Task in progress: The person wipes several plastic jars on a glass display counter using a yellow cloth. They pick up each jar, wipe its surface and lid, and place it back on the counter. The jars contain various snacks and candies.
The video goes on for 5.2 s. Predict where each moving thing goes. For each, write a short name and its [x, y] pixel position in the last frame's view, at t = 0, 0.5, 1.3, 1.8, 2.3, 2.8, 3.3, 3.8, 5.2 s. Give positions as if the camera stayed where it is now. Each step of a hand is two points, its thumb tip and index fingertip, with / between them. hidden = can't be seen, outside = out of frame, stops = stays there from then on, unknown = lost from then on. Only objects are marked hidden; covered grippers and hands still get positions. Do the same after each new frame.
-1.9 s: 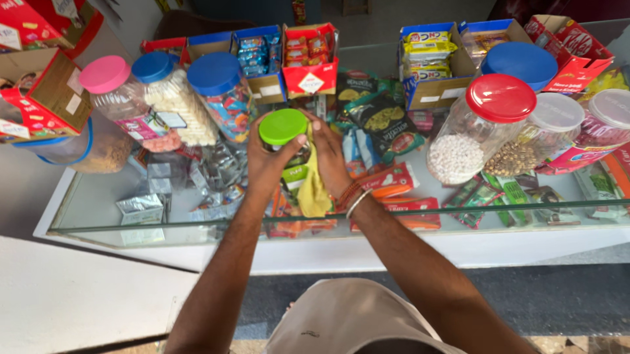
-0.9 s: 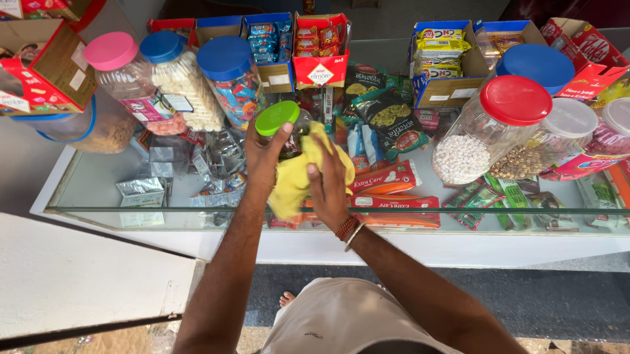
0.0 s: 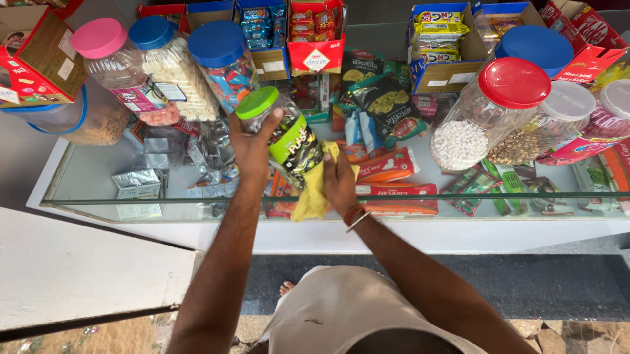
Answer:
green-lidded Pulse candy jar: [283, 138] [281, 126] [302, 136] [297, 126] [285, 131] [288, 142] [296, 139] [302, 125] [293, 101]
yellow cloth: [315, 187] [311, 195] [334, 190] [328, 165] [317, 165] [318, 182] [325, 172] [335, 179] [365, 165]
left hand: [277, 114]/[256, 100] [265, 108]/[249, 90] [290, 122]/[282, 92] [288, 118]/[271, 105] [279, 132]/[266, 112] [278, 130]/[269, 115] [285, 120]/[280, 105] [273, 104]/[264, 82] [307, 84]/[260, 63]
right hand: [327, 155]/[327, 145] [334, 148]/[305, 154] [340, 145]/[322, 149] [337, 145]/[334, 136] [320, 121]/[318, 118] [327, 151]/[326, 133] [331, 132]/[324, 118] [353, 133]/[326, 132] [333, 165]/[340, 145]

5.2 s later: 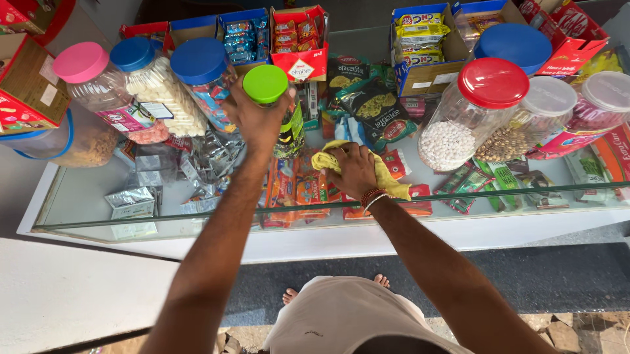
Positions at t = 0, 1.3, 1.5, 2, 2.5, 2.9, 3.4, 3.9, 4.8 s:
green-lidded Pulse candy jar: [278, 111] [258, 79] [260, 79] [260, 78] [246, 72] stops
left hand: [292, 93]/[244, 75] [269, 54]/[244, 24] [270, 55]/[243, 24] [271, 57]/[238, 22] [212, 85]/[213, 38] [260, 80]/[241, 26] [440, 71]/[436, 34] [519, 64]/[507, 18] unknown
right hand: [325, 171]/[330, 151] [325, 170]/[332, 151] [325, 170]/[332, 151] [325, 168]/[332, 150] [325, 168]/[332, 150] [345, 165]/[345, 145] [358, 170]/[359, 151] stops

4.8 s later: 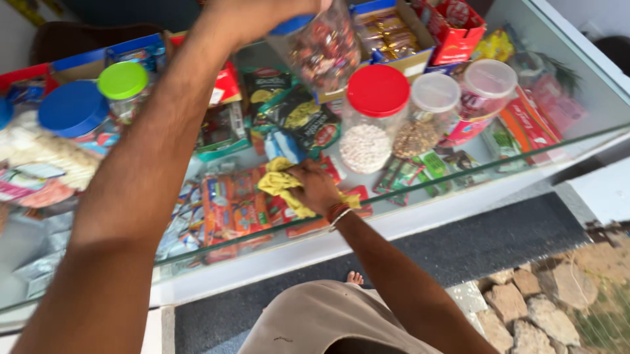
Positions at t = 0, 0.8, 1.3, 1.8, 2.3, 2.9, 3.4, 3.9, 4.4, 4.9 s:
yellow cloth: [287, 185] [257, 141] [189, 185] [197, 164] [180, 192] [199, 177] [206, 178] [196, 178] [210, 184] [233, 182]
blue-lidded jar of brown wrapped candies: hidden [198, 182] [219, 161] [191, 185] [206, 162] [195, 178] [197, 180] [197, 177] [195, 183] [201, 178]
right hand: [290, 190]/[287, 172] [271, 144]/[261, 123] [188, 197]/[160, 181] [188, 155]/[177, 136] [153, 172]/[144, 159] [205, 186]/[189, 155] [171, 152]/[161, 142] [208, 181]/[185, 152] [174, 152]/[163, 141] [227, 143]/[231, 137]

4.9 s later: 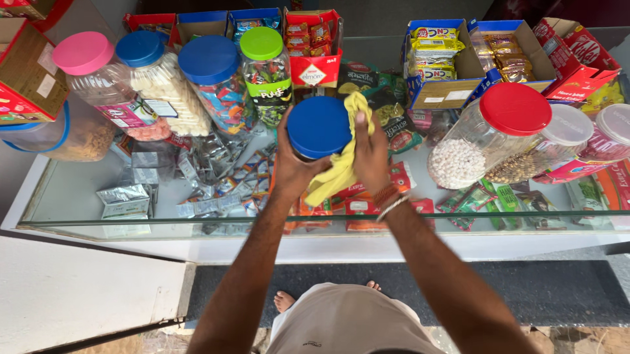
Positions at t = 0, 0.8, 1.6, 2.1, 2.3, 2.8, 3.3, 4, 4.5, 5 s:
yellow cloth: [345, 155] [311, 159] [320, 175] [342, 170] [346, 180] [375, 170] [381, 171] [385, 189] [361, 176] [349, 175]
blue-lidded jar of brown wrapped candies: [320, 144] [310, 160] [334, 165] [334, 161] [331, 175] [352, 159] [359, 169] [344, 171] [333, 165] [337, 165]
left hand: [335, 158]/[290, 109] [285, 147]/[262, 133] [309, 191]/[295, 127] [324, 182]/[293, 132] [320, 173]/[292, 140] [341, 187]/[309, 117] [344, 209]/[337, 128] [335, 186]/[302, 137] [329, 190]/[297, 129] [330, 198]/[303, 125]
right hand: [357, 116]/[353, 111] [311, 156]/[315, 133] [312, 142]/[314, 132] [338, 145]/[343, 130] [351, 173]/[359, 153] [380, 129]/[379, 132] [348, 116]/[353, 132] [389, 150]/[389, 150] [364, 158]/[367, 141] [330, 127]/[325, 124]

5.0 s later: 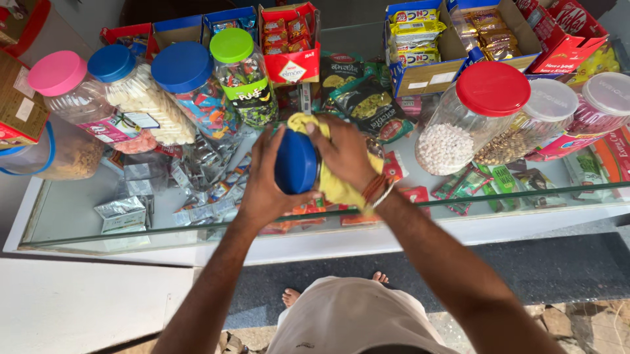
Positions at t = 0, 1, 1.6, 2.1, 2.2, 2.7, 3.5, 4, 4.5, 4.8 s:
yellow cloth: [335, 172] [371, 166] [359, 174] [331, 160] [343, 166] [325, 181] [315, 178] [355, 175] [320, 184] [330, 174]
blue-lidded jar of brown wrapped candies: [320, 163] [325, 157] [331, 166] [315, 159] [314, 159] [315, 162] [306, 164] [321, 165] [310, 164] [315, 169]
left hand: [317, 197]/[281, 126] [314, 178]/[273, 131] [328, 211]/[312, 133] [313, 172]/[270, 125] [315, 176]/[272, 123] [312, 181]/[281, 120] [307, 187]/[264, 124] [322, 200]/[297, 128] [308, 177]/[278, 125] [315, 185]/[292, 128]
right hand: [311, 125]/[308, 122] [374, 133]/[374, 130] [326, 126]/[326, 137] [325, 157]/[329, 138] [336, 150]/[343, 138] [309, 151]/[310, 134] [313, 170]/[316, 150] [356, 131]/[350, 143] [311, 147]/[309, 139] [308, 127]/[308, 134]

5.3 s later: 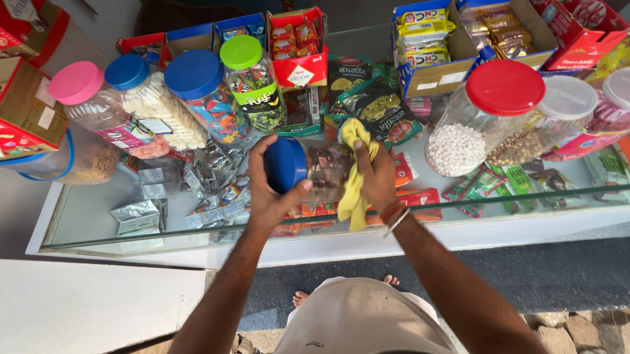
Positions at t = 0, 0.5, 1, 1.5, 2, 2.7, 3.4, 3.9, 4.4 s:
yellow cloth: [354, 175] [354, 175] [347, 185] [346, 177] [352, 190] [356, 176] [350, 183] [357, 171] [355, 200]
blue-lidded jar of brown wrapped candies: [311, 168] [311, 170] [315, 171] [320, 174] [301, 193] [293, 171] [302, 166] [300, 177] [308, 163]
left hand: [310, 182]/[275, 138] [295, 155]/[266, 129] [323, 187]/[294, 129] [319, 195]/[289, 137] [278, 183]/[263, 152] [266, 171]/[238, 132] [291, 175]/[250, 129] [288, 180]/[253, 135] [285, 174]/[242, 134]
right hand: [359, 145]/[359, 156] [361, 150]/[359, 151] [334, 135]/[338, 147] [333, 146]/[337, 156] [347, 161]/[345, 172] [366, 144]/[353, 142] [367, 146]/[351, 149] [371, 142]/[355, 143] [353, 156]/[331, 158]

